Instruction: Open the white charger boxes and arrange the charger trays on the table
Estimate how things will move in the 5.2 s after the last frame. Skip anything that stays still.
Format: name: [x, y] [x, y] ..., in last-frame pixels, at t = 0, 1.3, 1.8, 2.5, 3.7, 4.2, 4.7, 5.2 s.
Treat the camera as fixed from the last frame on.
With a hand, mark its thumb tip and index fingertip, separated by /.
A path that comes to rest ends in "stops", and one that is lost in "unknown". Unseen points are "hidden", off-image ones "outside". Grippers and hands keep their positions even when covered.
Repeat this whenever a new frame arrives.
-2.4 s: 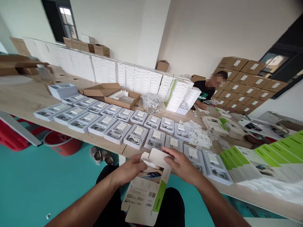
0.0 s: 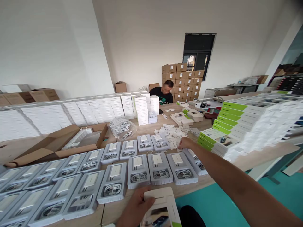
white and green charger box: [160, 211] outside outside outside outside outside outside outside
left hand: [154, 197]/[156, 193] [152, 199]/[157, 205] [153, 202]/[159, 207] [150, 197]/[157, 203] [149, 202]/[151, 198] [146, 206]/[151, 199] [145, 213]/[148, 203] [150, 214]/[152, 201]

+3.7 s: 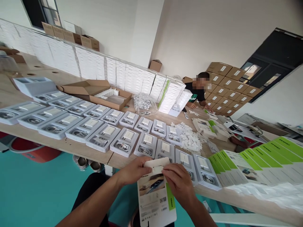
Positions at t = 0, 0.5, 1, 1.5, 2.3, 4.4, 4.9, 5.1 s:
white and green charger box: [155, 194] [152, 194] [151, 191] [153, 190] [155, 193] [154, 175] [160, 174] [151, 176]
left hand: [154, 171]/[155, 170] [153, 173]/[158, 171] [153, 177]/[155, 172] [156, 180]/[161, 173] [157, 173]/[164, 164] unknown
right hand: [167, 173]/[162, 172] [167, 179]/[161, 178] [166, 178]/[160, 176] [167, 175]/[166, 161] [167, 170]/[165, 164] [171, 171]/[164, 164] [177, 166]/[168, 163] [175, 165]/[168, 159]

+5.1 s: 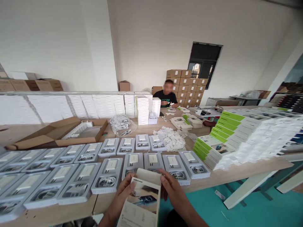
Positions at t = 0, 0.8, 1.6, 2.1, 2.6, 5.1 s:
white and green charger box: [142, 202] [140, 214] [139, 217] [138, 223] [135, 222] [134, 181]
left hand: [136, 181]/[138, 183] [138, 187]/[140, 187] [138, 189]/[141, 187] [139, 190]/[142, 177] [138, 186]/[141, 183] [121, 176]/[121, 171]
right hand: [161, 177]/[156, 173] [153, 178]/[153, 180] [153, 178]/[155, 181] [151, 187]/[159, 193] [156, 195]/[149, 185] [179, 129]/[179, 129]

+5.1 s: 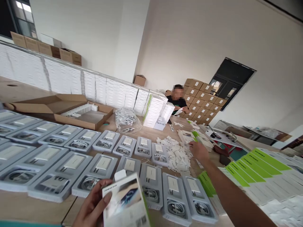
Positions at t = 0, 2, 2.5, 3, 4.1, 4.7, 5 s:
white and green charger box: [125, 203] hidden outside outside outside outside outside
white tray with charger and cable: [199, 200] [188, 217] [163, 220] hidden hidden hidden hidden
right hand: [191, 148]/[190, 147] outside/[205, 185] outside/[173, 198] outside/[180, 213] outside outside outside

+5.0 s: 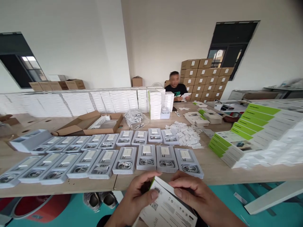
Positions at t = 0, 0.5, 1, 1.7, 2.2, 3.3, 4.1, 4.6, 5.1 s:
white and green charger box: [165, 207] [161, 211] [163, 190] [180, 154] [237, 138] stops
white and green charger box: hidden hidden hidden [196, 117] [196, 117] [196, 117] [189, 113] [151, 181] [148, 211]
left hand: [157, 192]/[159, 175] [153, 183]/[155, 177] [153, 175]/[145, 165] [159, 166]/[151, 152] [145, 174]/[148, 162] unknown
right hand: [175, 188]/[170, 191] [182, 196]/[168, 183] [182, 187]/[178, 163] [190, 174]/[191, 145] [235, 144]/[236, 135] [192, 121]/[194, 119] [186, 113]/[185, 113] [156, 217]/[149, 204] [166, 176]/[159, 167]

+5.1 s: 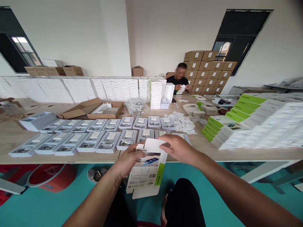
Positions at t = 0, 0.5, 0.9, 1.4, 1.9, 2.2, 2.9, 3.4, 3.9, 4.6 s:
white and green charger box: [147, 169] [144, 171] [148, 172] [168, 182] [156, 158] [157, 159] [157, 156] [155, 158] [151, 162] [151, 176]
small white plastic hang tab: hidden hidden hidden hidden hidden hidden hidden [194, 124] [155, 139] [152, 147]
left hand: [147, 153]/[148, 145] [153, 154]/[153, 158] [156, 158]/[155, 162] [164, 174]/[164, 176] [154, 143]/[157, 143] [152, 142]/[155, 143] [151, 142]/[154, 141] [151, 142]/[153, 137] [150, 142]/[153, 149] [154, 149]/[157, 152]
right hand: [162, 145]/[157, 140] [163, 154]/[164, 156] [164, 161]/[164, 162] [170, 180]/[167, 180] [196, 133]/[194, 134] [196, 136]/[193, 136] [194, 131]/[193, 131] [193, 124]/[192, 125] [160, 140]/[156, 140] [154, 145]/[152, 147]

